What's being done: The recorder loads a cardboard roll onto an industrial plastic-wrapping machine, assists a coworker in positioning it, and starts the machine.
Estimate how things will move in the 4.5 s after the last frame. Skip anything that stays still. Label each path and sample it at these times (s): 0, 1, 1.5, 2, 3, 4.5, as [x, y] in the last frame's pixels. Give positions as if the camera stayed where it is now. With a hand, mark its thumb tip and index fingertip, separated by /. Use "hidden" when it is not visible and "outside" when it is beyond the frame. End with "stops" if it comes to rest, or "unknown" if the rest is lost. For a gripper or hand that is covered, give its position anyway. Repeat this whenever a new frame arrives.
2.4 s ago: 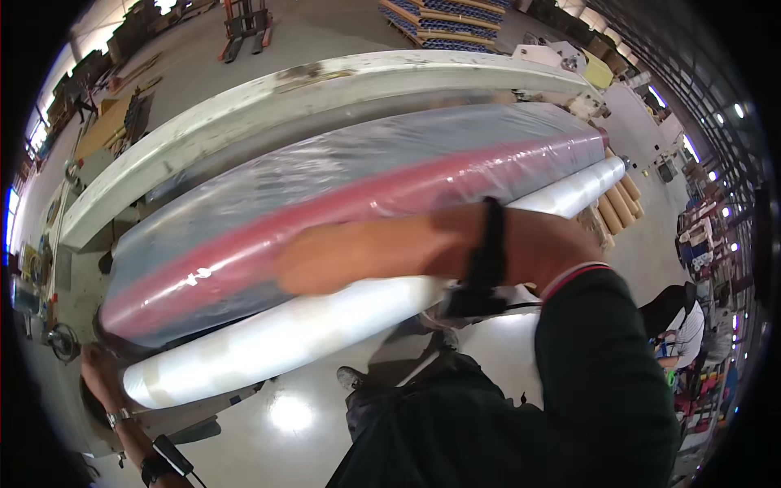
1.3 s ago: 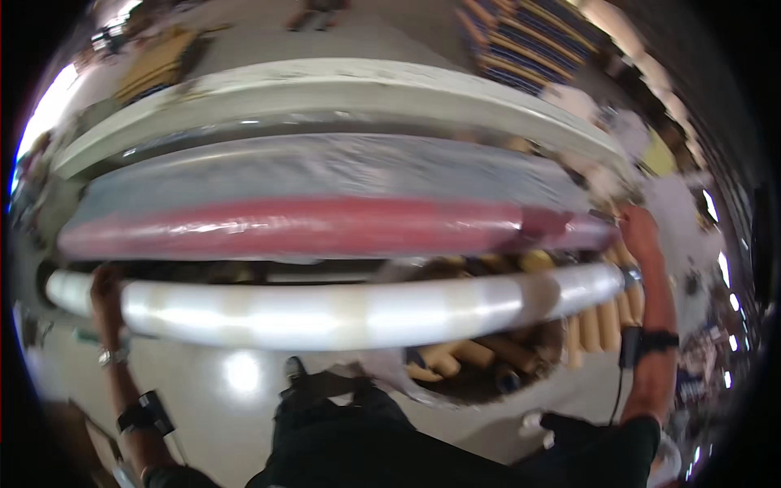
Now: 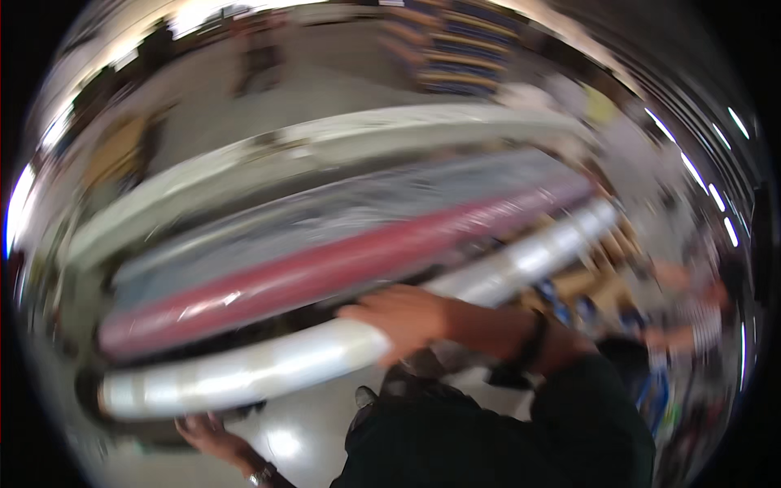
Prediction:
white plastic film roll: [366, 335] [436, 231] [461, 226] [598, 216] [651, 205] [648, 470]
left hand: [193, 417]/[179, 411] [257, 335]/[262, 308] [346, 300]/[325, 288] [598, 232]/[589, 225] [664, 205]/[656, 198] [656, 405]/[656, 405]
right hand: [386, 359]/[350, 318] [606, 261]/[609, 246] [619, 270]/[615, 254] [625, 214]/[614, 211] [696, 219]/[690, 210] [672, 442]/[670, 441]

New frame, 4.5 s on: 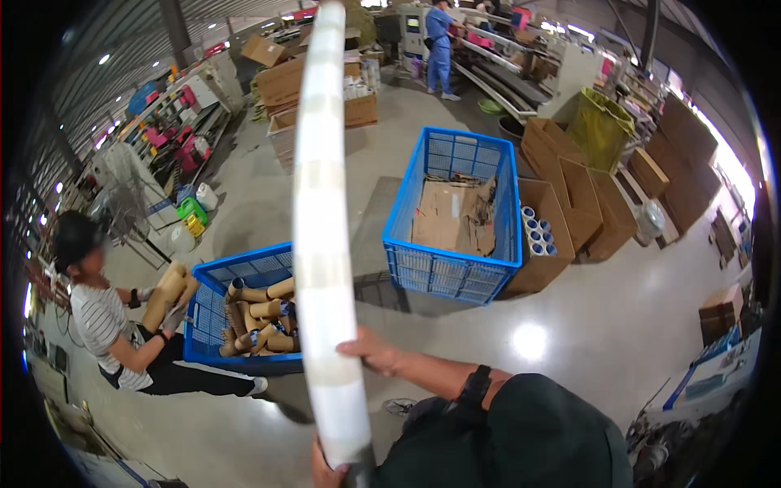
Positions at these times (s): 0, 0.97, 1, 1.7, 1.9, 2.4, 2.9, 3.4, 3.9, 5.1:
white plastic film roll: [322, 250] [448, 229] [450, 226] [476, 168] stops
left hand: [348, 460]/[320, 437] [428, 274]/[414, 261] [433, 259]/[422, 242] [392, 371]/[376, 370] [381, 461]/[371, 468] outside outside outside [516, 481]/[521, 484] unknown
right hand: [336, 348]/[320, 334] [462, 161]/[456, 167] [467, 160]/[462, 166] [452, 281]/[451, 283] [414, 299]/[410, 300] [324, 443]/[320, 443] outside outside unknown

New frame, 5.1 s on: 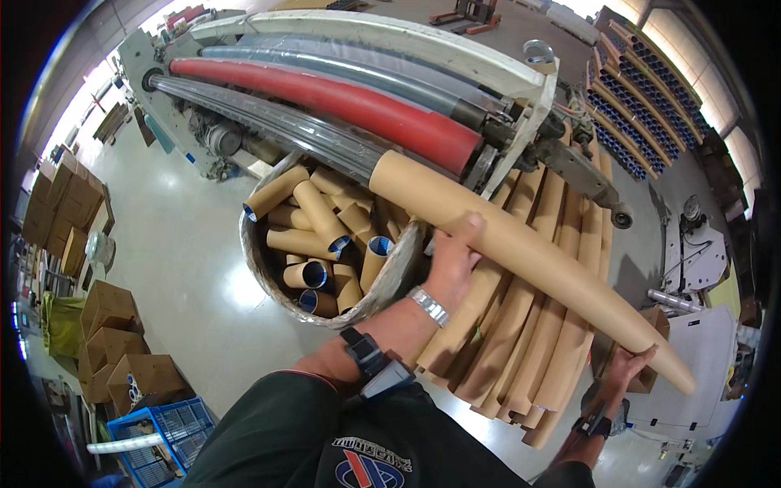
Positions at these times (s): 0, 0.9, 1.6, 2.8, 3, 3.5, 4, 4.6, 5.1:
long cardboard tube: [537, 260] [288, 130] [243, 119] [220, 104] [199, 92] [184, 87] [205, 102] stops
short cardboard tube: hidden hidden [543, 321] [242, 109] [215, 102] [218, 93] stops
clear plastic film sheet: [348, 67] [348, 67] [348, 67] [348, 67] [348, 67] [348, 67] [293, 70] [289, 76] [263, 74]
left hand: [471, 214]/[466, 212] [248, 110]/[263, 114] [205, 90]/[216, 94] [205, 114]/[220, 115] [188, 178]/[196, 179] [148, 150]/[151, 152] [144, 131]/[146, 132] [139, 115]/[141, 115] [169, 70]/[171, 57]
right hand: [654, 347]/[649, 335] [318, 228]/[336, 200] [533, 366]/[570, 331] [275, 141]/[280, 98] [250, 125]/[256, 87] [194, 96]/[206, 76] [220, 50]/[233, 53] [194, 71]/[203, 57] [194, 70]/[205, 57]

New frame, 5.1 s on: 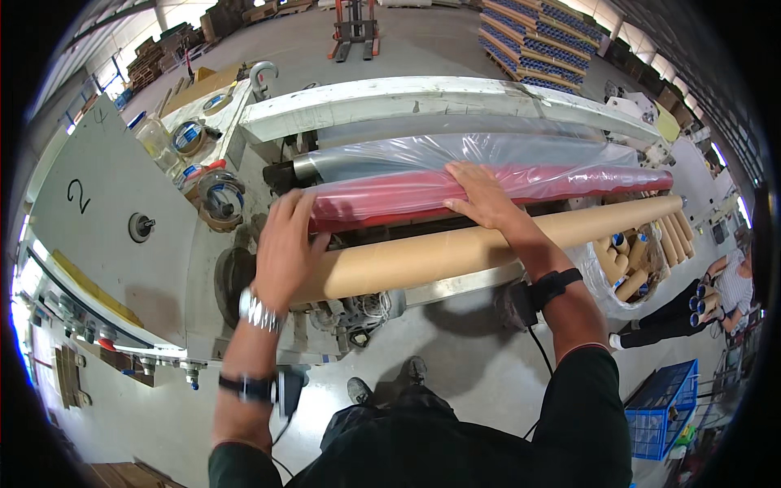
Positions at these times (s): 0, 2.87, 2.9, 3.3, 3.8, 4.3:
clear plastic film sheet: [458, 171] hidden hidden [485, 166] [483, 167] [437, 160]
left hand: [322, 237]/[315, 194] [155, 362]/[151, 360] [149, 362]/[146, 360] [122, 377]/[129, 374] [118, 366]/[125, 355] [137, 383]/[133, 373]

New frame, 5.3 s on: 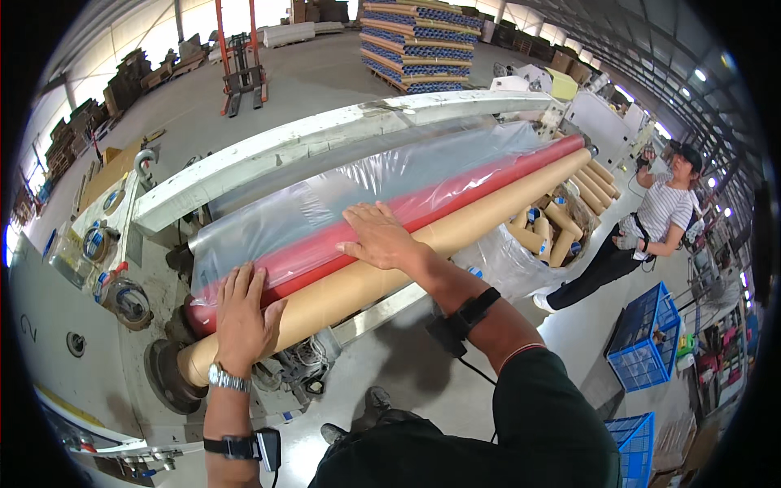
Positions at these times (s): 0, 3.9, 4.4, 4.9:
left hand: [279, 303]/[262, 270] [122, 473]/[112, 464] [261, 421]/[258, 401] [234, 446]/[231, 441]
right hand: [344, 245]/[350, 209] [446, 240]/[473, 221] [427, 264]/[401, 261] [453, 250]/[432, 247]

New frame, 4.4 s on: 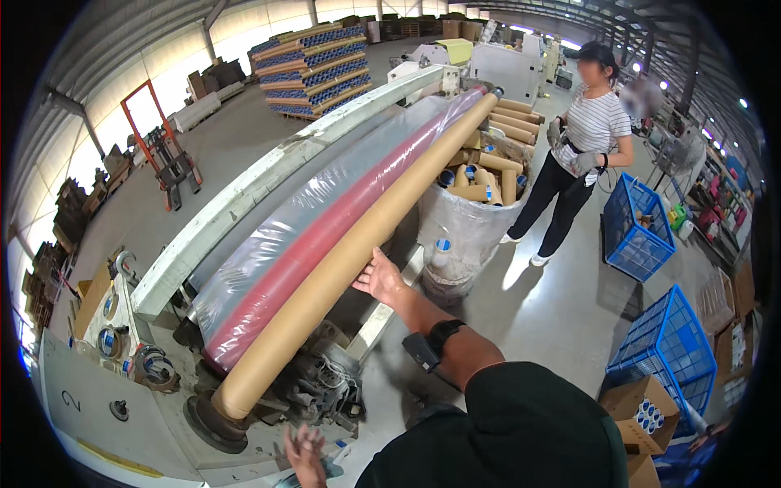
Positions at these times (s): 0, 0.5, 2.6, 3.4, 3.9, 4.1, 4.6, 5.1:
clear plastic film sheet: [311, 220] [311, 220] [317, 228] [317, 237] [296, 265] [297, 267] [288, 268] [298, 256]
left hand: [304, 441]/[295, 427] [295, 481]/[292, 478] unknown
right hand: [376, 245]/[355, 254] [391, 224]/[376, 232] [363, 255]/[363, 265] [280, 315]/[288, 317] [289, 305]/[284, 309] [287, 312]/[291, 312] [249, 348]/[260, 348] [240, 363]/[260, 378]

